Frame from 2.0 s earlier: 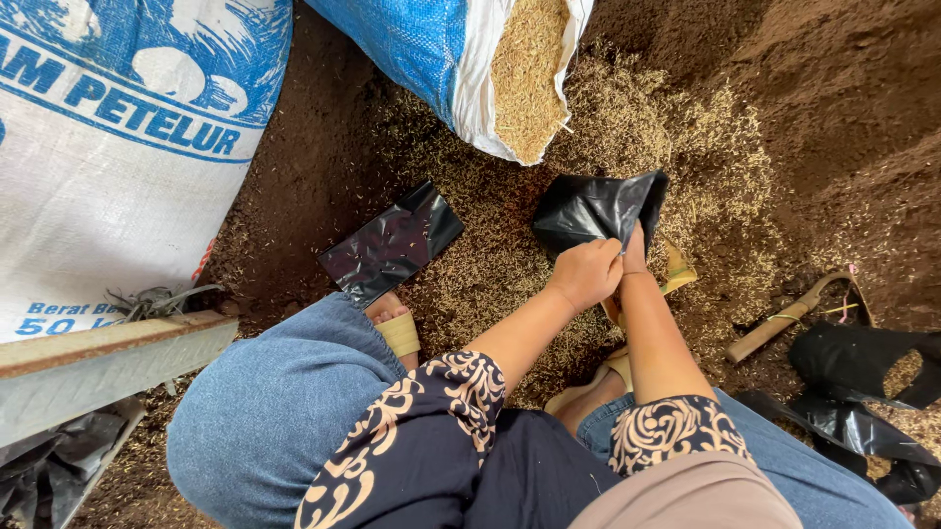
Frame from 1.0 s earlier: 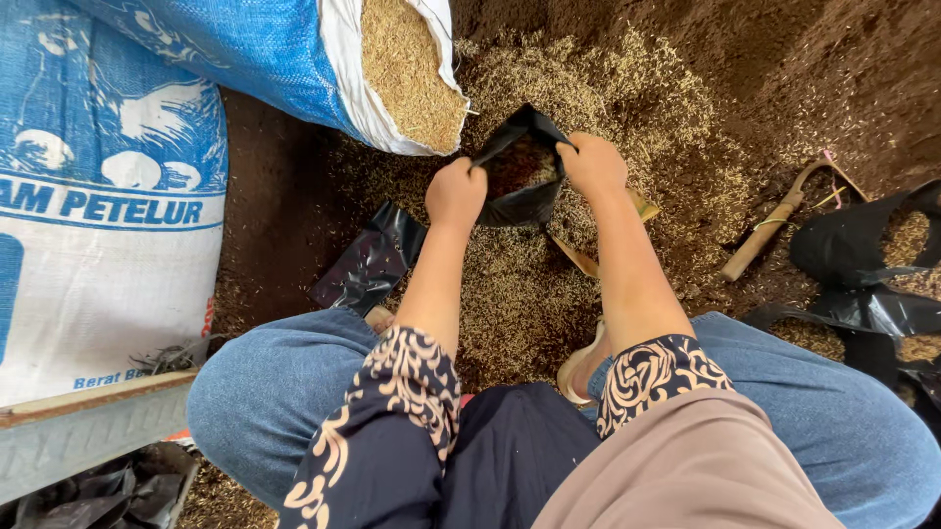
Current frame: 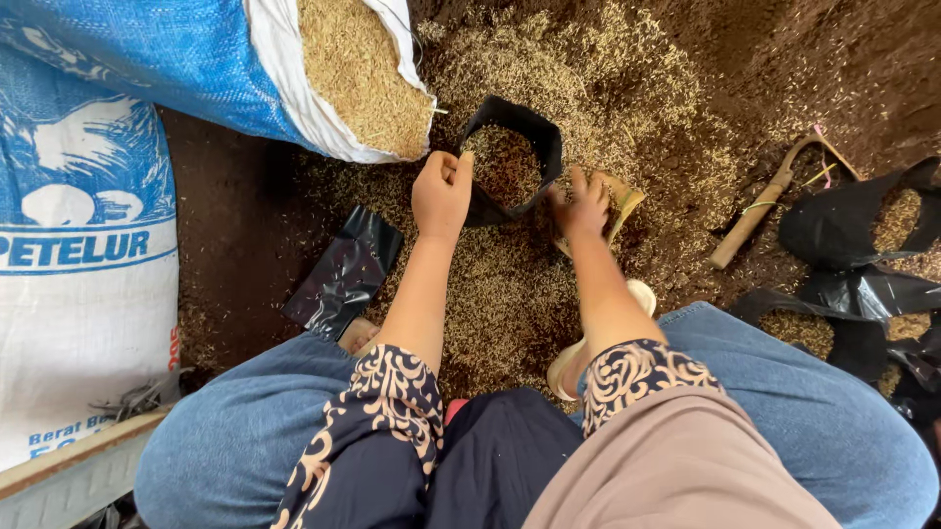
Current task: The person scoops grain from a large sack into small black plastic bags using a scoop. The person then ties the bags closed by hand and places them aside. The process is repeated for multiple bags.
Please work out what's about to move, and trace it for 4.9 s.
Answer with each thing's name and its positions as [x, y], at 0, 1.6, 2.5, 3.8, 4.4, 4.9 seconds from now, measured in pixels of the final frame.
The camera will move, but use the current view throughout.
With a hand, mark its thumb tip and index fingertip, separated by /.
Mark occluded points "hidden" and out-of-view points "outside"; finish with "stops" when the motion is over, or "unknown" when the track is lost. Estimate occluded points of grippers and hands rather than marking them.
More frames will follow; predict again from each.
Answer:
black plastic planting bag: [507, 162] [560, 174] hidden hidden hidden hidden
flat stack of black plastic bags: [344, 273] [344, 273] [344, 273] [330, 270] [373, 256] [431, 259]
left hand: [470, 156]/[456, 176] [511, 156]/[506, 179] [540, 192]/[539, 200] [357, 283]/[352, 273] [375, 264]/[376, 261] [419, 250]/[424, 247]
right hand: [552, 193]/[573, 166] [617, 167]/[626, 187] unknown

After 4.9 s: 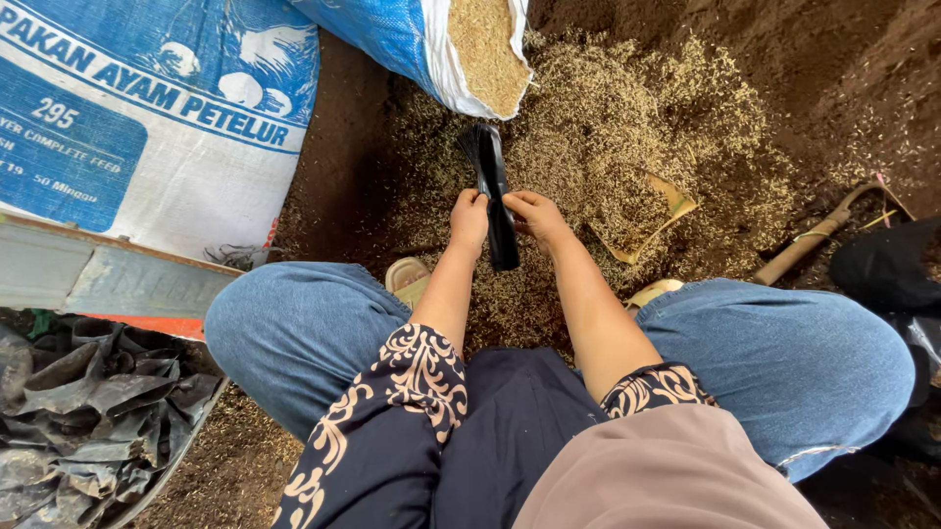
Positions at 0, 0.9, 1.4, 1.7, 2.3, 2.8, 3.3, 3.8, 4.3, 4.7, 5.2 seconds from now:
flat stack of black plastic bags: [494, 198] [507, 189] [511, 184] [518, 179] [533, 170] [545, 169] [545, 189] [494, 172] [539, 219] [439, 181] [394, 200]
black plastic planting bag: hidden hidden hidden hidden hidden hidden hidden hidden [555, 172] [628, 141] [541, 176]
left hand: [483, 195]/[487, 196] [489, 185]/[497, 185] [496, 179]/[505, 178] [504, 170]/[512, 172] [521, 184]/[527, 182] [542, 187]/[536, 183] [550, 214]/[546, 186] [509, 182]/[506, 185] [536, 193]/[535, 193] [432, 177]/[426, 176] [477, 158]/[495, 166]
right hand: [506, 199]/[505, 200] [512, 223]/[509, 194] [511, 198]/[511, 190] [514, 186]/[522, 172] [538, 177]/[546, 186] [561, 180]/[560, 182] [561, 179]/[553, 183] [515, 191]/[525, 177] [592, 173]/[592, 168] [665, 159]/[666, 153] [587, 160]/[584, 159]

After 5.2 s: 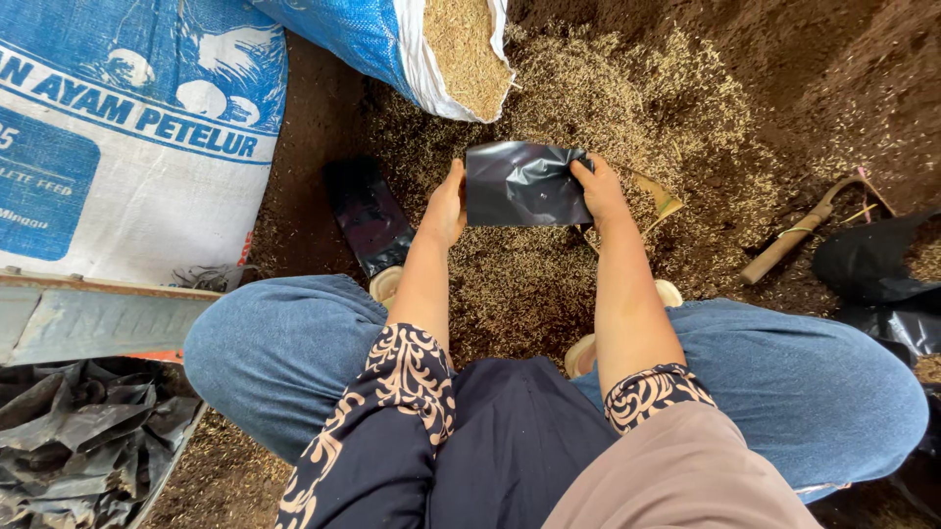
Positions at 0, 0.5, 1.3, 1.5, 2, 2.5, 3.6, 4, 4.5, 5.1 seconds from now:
black plastic planting bag: [526, 184] [507, 158] [529, 184] [539, 158] [538, 186] [536, 174] [528, 181] [525, 199] [546, 184] [520, 161]
left hand: [458, 166]/[478, 173] [504, 151]/[509, 154] [510, 165]/[496, 172] [489, 153]/[482, 160] [521, 173]/[511, 161] [502, 162]/[491, 159] [505, 173]/[491, 170] [503, 171]/[499, 171] [534, 205]/[549, 191] [501, 168]/[505, 166]
right hand: [574, 166]/[571, 164] [517, 161]/[522, 155] [567, 151]/[569, 154] [598, 145]/[600, 149] [564, 147]/[567, 149] [560, 151]/[564, 153] [552, 172]/[556, 171] [542, 174]/[545, 177] [586, 150]/[571, 164] [531, 185]/[529, 187]

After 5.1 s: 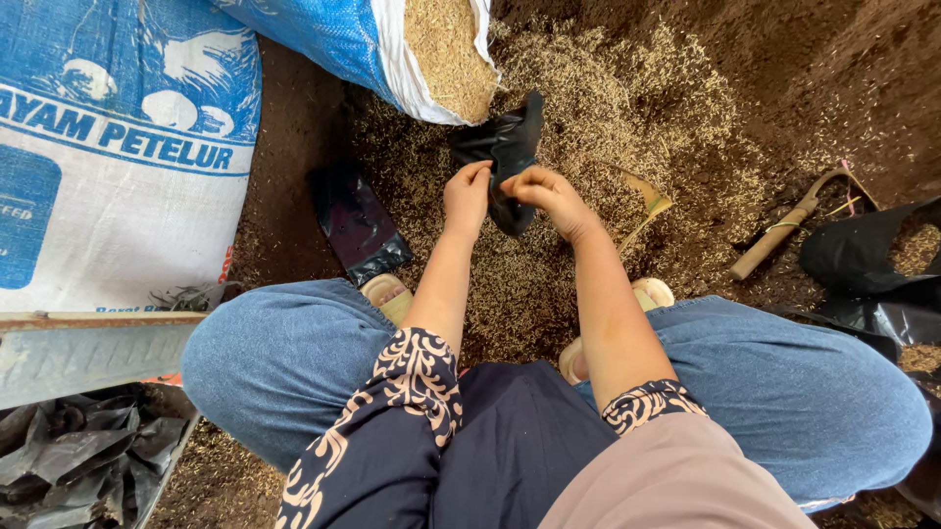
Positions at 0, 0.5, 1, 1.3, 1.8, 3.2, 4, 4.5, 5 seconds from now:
black plastic planting bag: [506, 159] [513, 194] [530, 199] [521, 204] [516, 182] [515, 170] [531, 177] [520, 175] [548, 187]
left hand: [487, 167]/[492, 164] [504, 198]/[502, 212] [519, 213]/[510, 225] [527, 212]/[510, 224] [494, 183]/[485, 193] [505, 178]/[499, 185] [477, 178]/[469, 190] [544, 214]/[539, 214] [493, 192]/[491, 174]
right hand: [519, 185]/[516, 186] [515, 202]/[512, 206] [549, 194]/[549, 219] [553, 202]/[546, 214] [551, 183]/[559, 186] [553, 216]/[556, 194] [583, 184]/[587, 178] [546, 161]/[532, 172] [582, 154]/[556, 157]

